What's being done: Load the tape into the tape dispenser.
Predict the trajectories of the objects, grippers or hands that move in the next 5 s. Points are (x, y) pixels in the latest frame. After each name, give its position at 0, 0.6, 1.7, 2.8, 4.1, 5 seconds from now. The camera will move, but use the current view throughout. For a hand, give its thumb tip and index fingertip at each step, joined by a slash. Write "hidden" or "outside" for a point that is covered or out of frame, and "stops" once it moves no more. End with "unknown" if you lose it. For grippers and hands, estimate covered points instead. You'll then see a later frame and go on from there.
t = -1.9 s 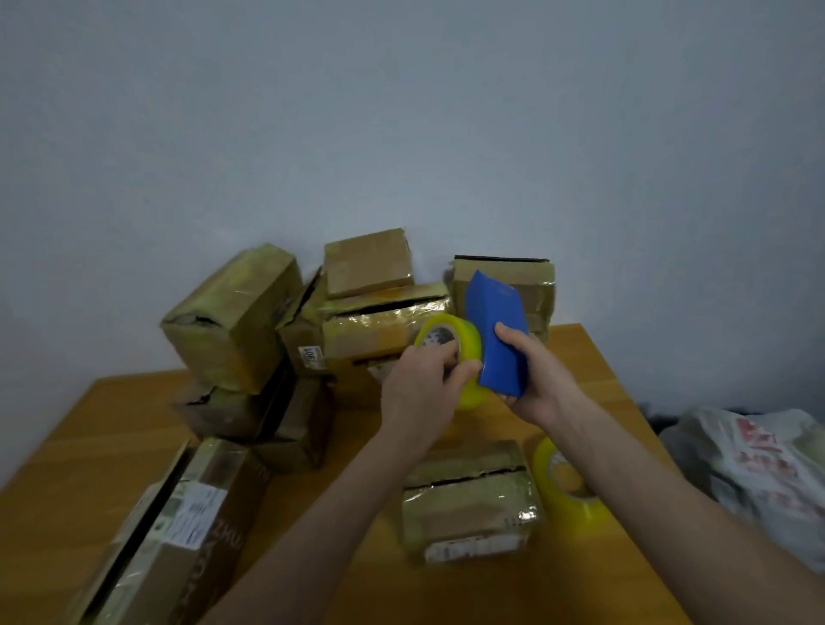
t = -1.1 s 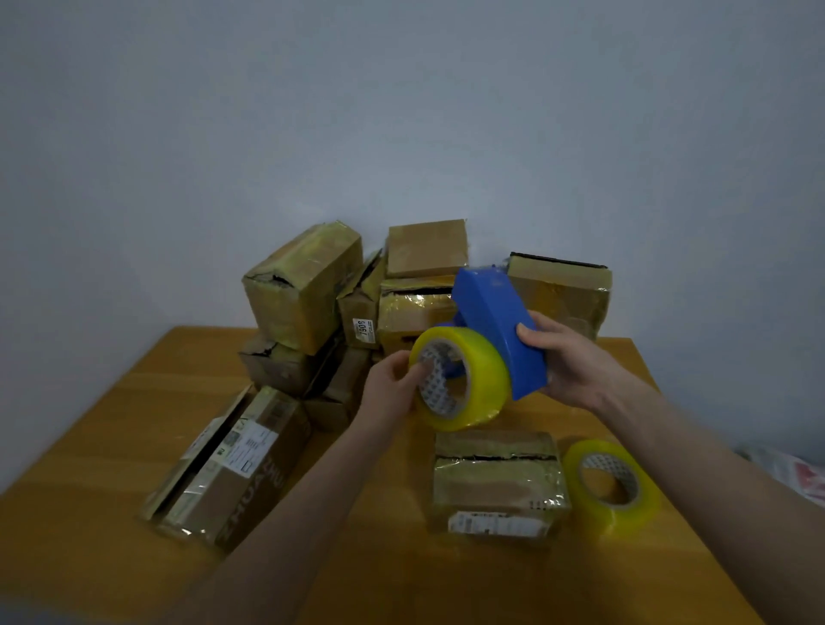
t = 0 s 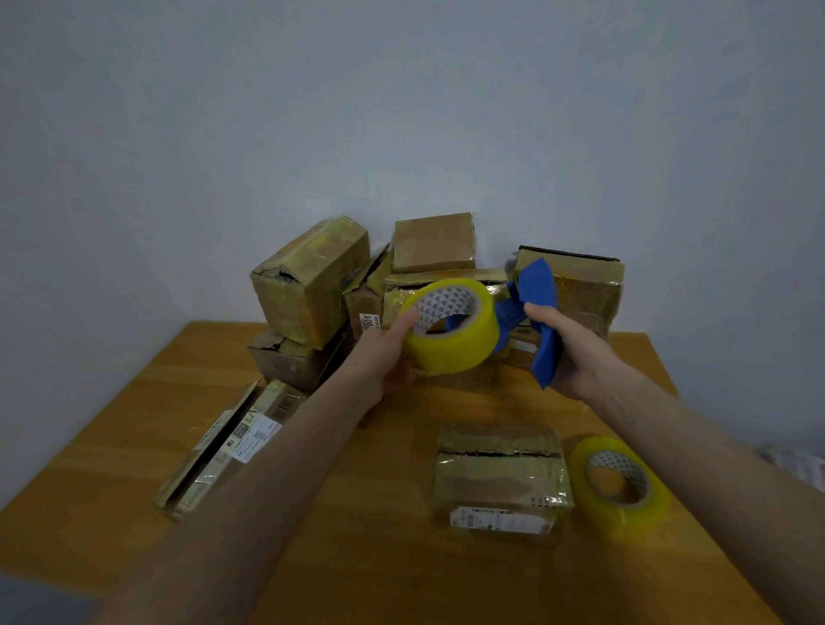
blue tape dispenser: (536, 316) (532, 296) (520, 347) (516, 311) (533, 306) (526, 353)
yellow tape roll: (449, 326) (453, 335) (474, 347) (444, 351) (478, 362) (535, 405)
left hand: (416, 305)/(417, 338) (422, 309)/(421, 320) (471, 355)/(481, 286) (429, 314)/(429, 313) (453, 327)/(460, 328) (466, 372)/(471, 378)
right hand: (518, 308)/(517, 318) (517, 315)/(523, 303) (505, 333)/(498, 350) (530, 341)/(510, 318) (517, 332)/(510, 312) (528, 392)/(524, 337)

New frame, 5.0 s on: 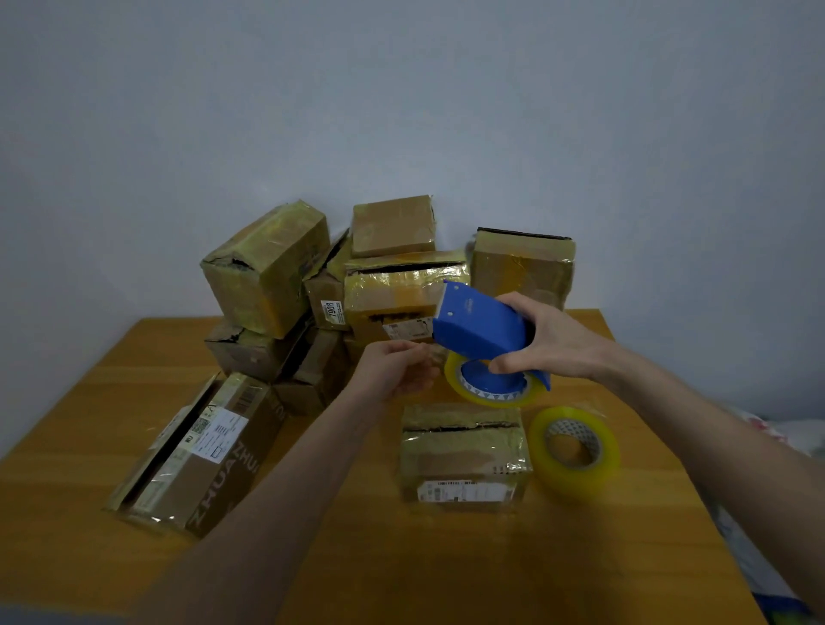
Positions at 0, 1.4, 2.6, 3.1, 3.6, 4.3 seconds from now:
blue tape dispenser: (482, 329) (668, 296) (483, 330) (516, 324) (530, 317) (524, 328)
yellow tape roll: (492, 378) (654, 336) (489, 387) (520, 383) (521, 377) (526, 377)
yellow tape roll: (574, 448) (596, 399) (588, 401) stops
left hand: (426, 351)/(432, 356) (574, 421)/(583, 413) (420, 359)/(423, 370) (466, 341)/(468, 353) (490, 330)/(494, 339) (462, 315)/(467, 325)
right hand: (485, 366)/(480, 313) (654, 313)/(671, 295) (493, 368)/(472, 320) (524, 358)/(508, 307) (535, 375)/(517, 296) (535, 378)/(517, 307)

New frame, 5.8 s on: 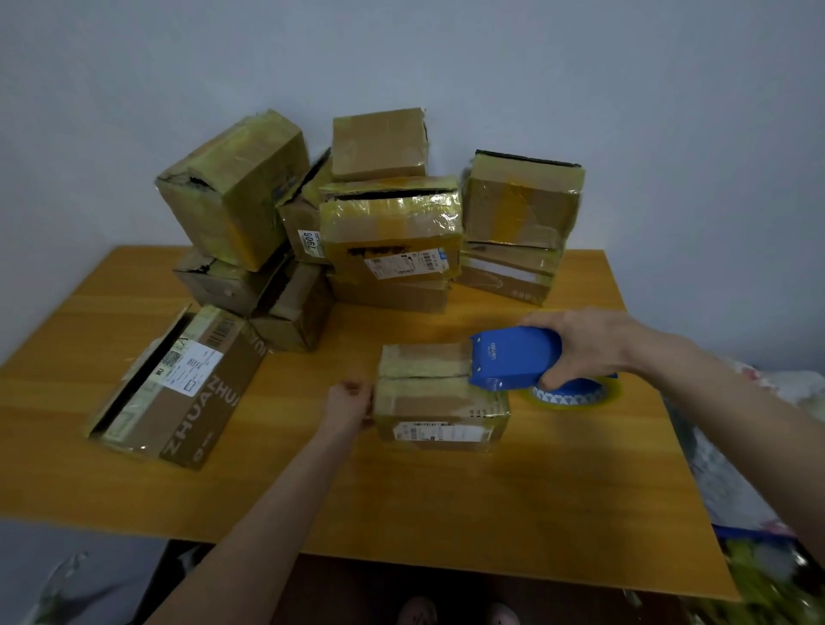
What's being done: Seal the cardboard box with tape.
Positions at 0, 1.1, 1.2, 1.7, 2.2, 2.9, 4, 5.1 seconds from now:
blue tape dispenser: (518, 357) (582, 398) (562, 397) (534, 394) (547, 334) (520, 351) (546, 341) (545, 331)
yellow tape roll: (570, 389) (629, 439) (615, 431) (596, 408) (552, 387) (543, 397) (562, 396) (566, 382)
small cardboard box with white label: (440, 396) (440, 396) (440, 396) (440, 396) (436, 387) (425, 359) (427, 363) (439, 360)
left hand: (373, 386)/(366, 385) (455, 424)/(465, 364) (455, 424)/(465, 364) (454, 425)/(470, 372) (433, 422)/(419, 342) (434, 394)/(462, 348) (463, 320)/(487, 343) (434, 399)/(447, 342)
right hand: (534, 381)/(508, 332) (610, 431)/(571, 371) (589, 424)/(555, 382) (549, 413)/(539, 382) (541, 352)/(550, 339) (529, 392)/(531, 348) (572, 388)/(545, 334) (567, 368)/(545, 325)

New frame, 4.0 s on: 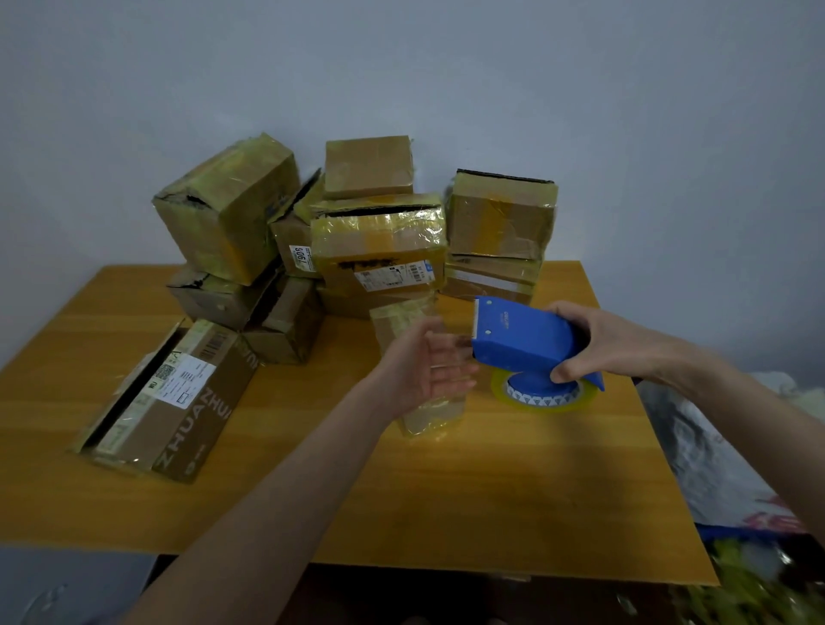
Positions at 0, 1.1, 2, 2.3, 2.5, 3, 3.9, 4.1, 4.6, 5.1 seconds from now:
blue tape dispenser: (526, 339) (535, 329) (479, 393) (492, 396) (518, 387) (509, 371) (534, 381) (555, 374) (566, 381) (507, 367)
yellow tape roll: (543, 389) (549, 376) (534, 425) (539, 431) (566, 422) (555, 410) (550, 426) (560, 425) (595, 423) (551, 402)
left hand: (449, 323)/(473, 345) (425, 402)/(435, 347) (397, 359)/(397, 366) (374, 364)/(375, 371) (361, 366)/(363, 376) (376, 380)/(377, 392) (421, 394)/(451, 358) (415, 394)/(456, 359) (444, 393)/(457, 360) (440, 397)/(454, 365)
right hand: (551, 381)/(525, 333) (547, 364)/(525, 326) (526, 409)/(494, 344) (534, 409)/(502, 350) (548, 402)/(516, 344) (540, 405)/(506, 358) (531, 425)/(514, 373) (544, 424)/(522, 371) (555, 423)/(534, 384) (506, 407)/(500, 383)

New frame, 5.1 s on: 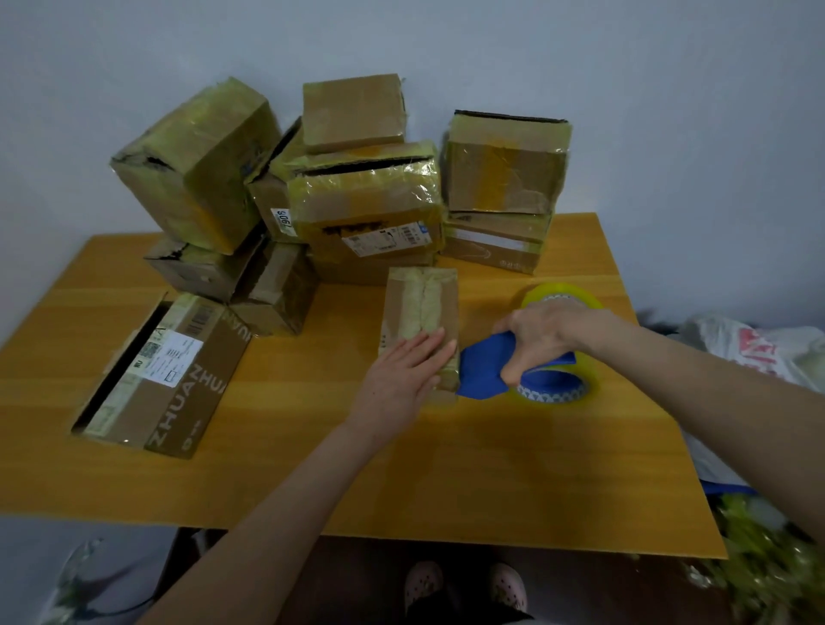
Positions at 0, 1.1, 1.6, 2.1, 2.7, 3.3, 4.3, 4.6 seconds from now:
blue tape dispenser: (492, 365) (561, 376) (520, 382) (477, 403) (477, 403) (477, 403) (518, 372) (505, 355)
yellow tape roll: (553, 384) (551, 420) (539, 428) (538, 425) (538, 425) (538, 425) (541, 419) (554, 393)
small cardboard box with white label: (420, 331) (420, 331) (420, 331) (421, 336) (422, 334) (426, 355) (418, 340) (420, 339)
left hand: (436, 372)/(450, 337) (472, 388)/(467, 328) (372, 358)/(359, 329) (395, 368)/(378, 333) (408, 346)/(383, 323) (374, 347)/(414, 310) (409, 381)/(431, 334) (419, 392)/(428, 329)
right hand: (506, 384)/(501, 356) (541, 375)/(550, 375) (527, 367)/(547, 357) (431, 359)/(452, 342) (415, 366)/(461, 340) (438, 347)/(467, 294) (546, 401)/(563, 377) (558, 369)/(556, 337)

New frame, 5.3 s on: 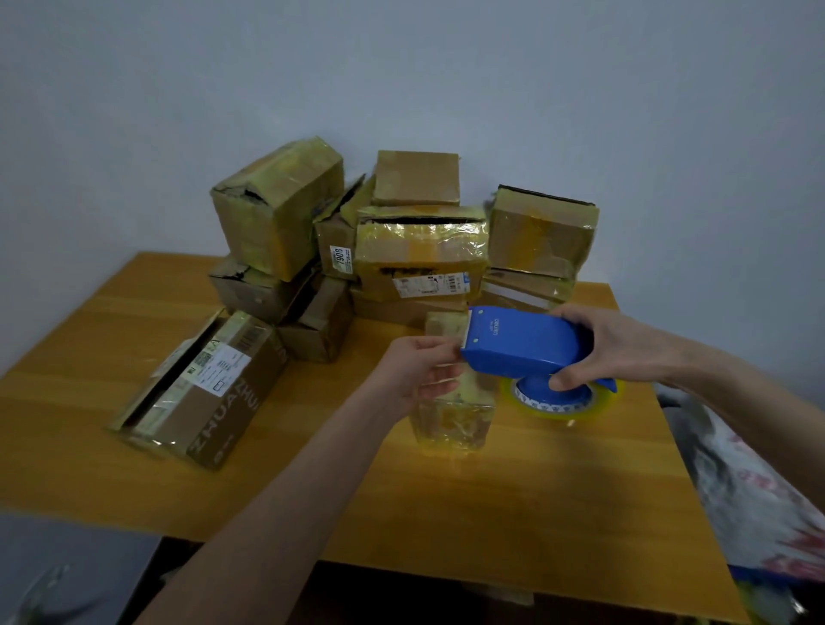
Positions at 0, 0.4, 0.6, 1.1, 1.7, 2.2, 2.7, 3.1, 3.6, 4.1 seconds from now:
blue tape dispenser: (523, 345) (533, 369) (575, 383) (583, 386) (558, 388) (589, 393) (646, 398) (588, 394) (595, 396) (598, 422)
yellow tape roll: (558, 396) (549, 410) (596, 423) (601, 432) (577, 438) (586, 442) (647, 451) (601, 437) (604, 448) (594, 477)
left hand: (463, 342)/(462, 346) (437, 362)/(439, 366) (390, 371)/(392, 375) (403, 388)/(403, 396) (413, 387)/(411, 393) (464, 409)/(475, 370) (464, 407)/(480, 374) (466, 408)/(483, 376) (467, 406)/(479, 372) (464, 400)/(471, 365)
right hand: (548, 387)/(535, 336) (531, 405)/(508, 345) (570, 411)/(543, 358) (571, 421)/(552, 371) (561, 436)/(536, 395) (551, 438)/(539, 387) (611, 445)/(577, 378) (547, 437)/(522, 396) (555, 424)/(555, 404) (579, 430)/(588, 447)

